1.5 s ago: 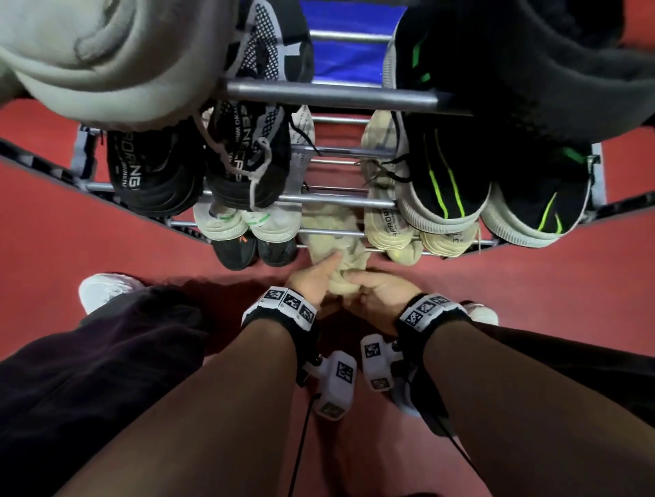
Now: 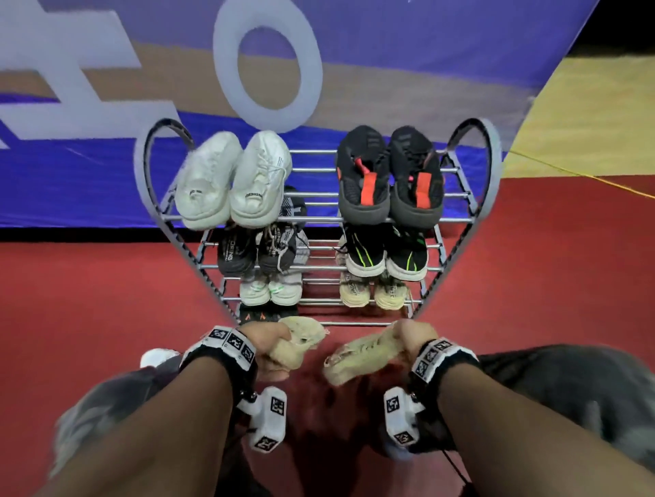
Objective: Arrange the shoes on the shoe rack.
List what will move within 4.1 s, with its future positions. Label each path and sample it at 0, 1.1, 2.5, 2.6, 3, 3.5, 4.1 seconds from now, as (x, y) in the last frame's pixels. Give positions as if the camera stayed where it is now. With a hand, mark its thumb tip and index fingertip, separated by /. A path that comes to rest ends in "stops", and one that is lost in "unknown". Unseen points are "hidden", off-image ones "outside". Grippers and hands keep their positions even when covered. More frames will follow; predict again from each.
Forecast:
beige slip-on shoe: (295, 340) (298, 345) (340, 320) (342, 319) (343, 318) (346, 312) (346, 309)
beige slip-on shoe: (363, 355) (338, 362) (371, 329) (372, 329) (373, 328) (377, 324) (376, 320)
left hand: (292, 340)/(288, 346) (306, 348)/(312, 363) unknown
right hand: (392, 329)/(382, 326) (342, 350)/(343, 356) (375, 327)/(379, 343) (372, 335)/(375, 343) (375, 328)/(376, 328) (379, 336)/(378, 333) (377, 334)/(374, 327)

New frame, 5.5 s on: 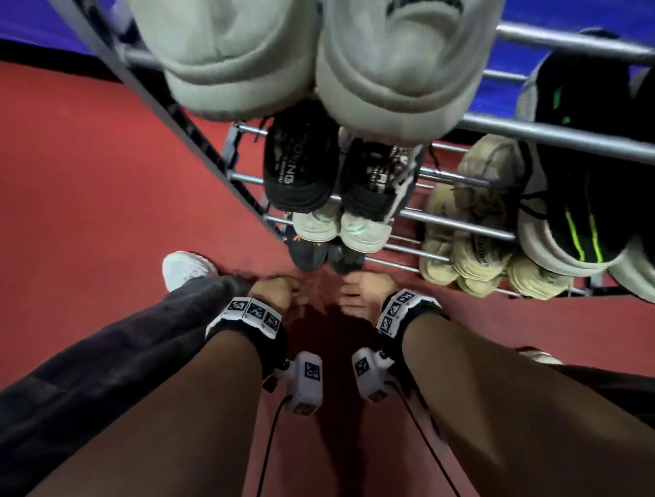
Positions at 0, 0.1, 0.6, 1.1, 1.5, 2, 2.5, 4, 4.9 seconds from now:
black shoe with orange marks: (346, 258) (346, 258) (337, 253) (297, 278) (281, 284) (289, 284) hidden (325, 260) (323, 250)
black shoe with orange marks: (306, 251) (306, 251) (306, 251) (306, 251) (306, 251) (339, 257) (410, 297) (399, 295) (398, 292)
left hand: (305, 279)/(298, 275) (281, 276)/(281, 273) (269, 287)/(272, 278) (293, 304)/(293, 300) (265, 306)/(267, 312) (263, 301)/(266, 313) unknown
right hand: (346, 280)/(340, 281) (341, 271)/(333, 272) (334, 251)/(334, 254) (298, 306)/(298, 321) (312, 258)/(310, 264) (349, 270)/(341, 267) (451, 329)/(442, 330) (430, 341)/(422, 320) (442, 324)/(432, 316)

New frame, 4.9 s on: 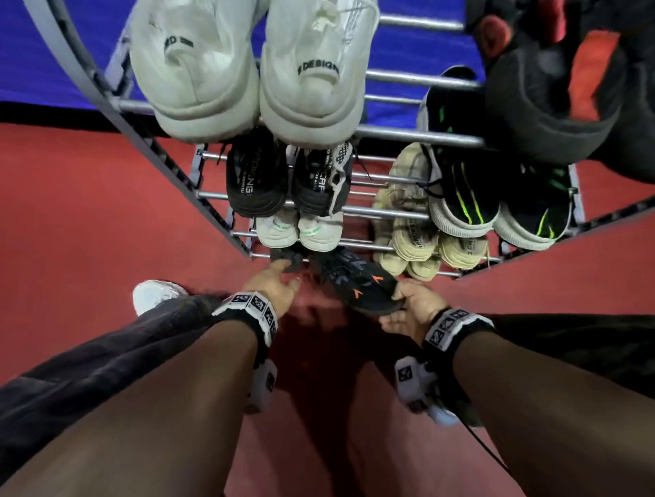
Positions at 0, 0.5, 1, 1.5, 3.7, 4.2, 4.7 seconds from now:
black shoe with orange marks: (356, 280) (336, 314) (304, 308) (320, 276) hidden hidden (312, 260)
left hand: (295, 275)/(285, 259) (284, 304)/(280, 300) (281, 337)/(283, 339) (316, 299)/(307, 299) (299, 276)/(290, 262) (299, 274)/(293, 268) (297, 278)/(297, 275)
right hand: (395, 300)/(387, 295) (388, 284)/(388, 287) (346, 287)/(343, 290) (322, 300)/(326, 302) unknown

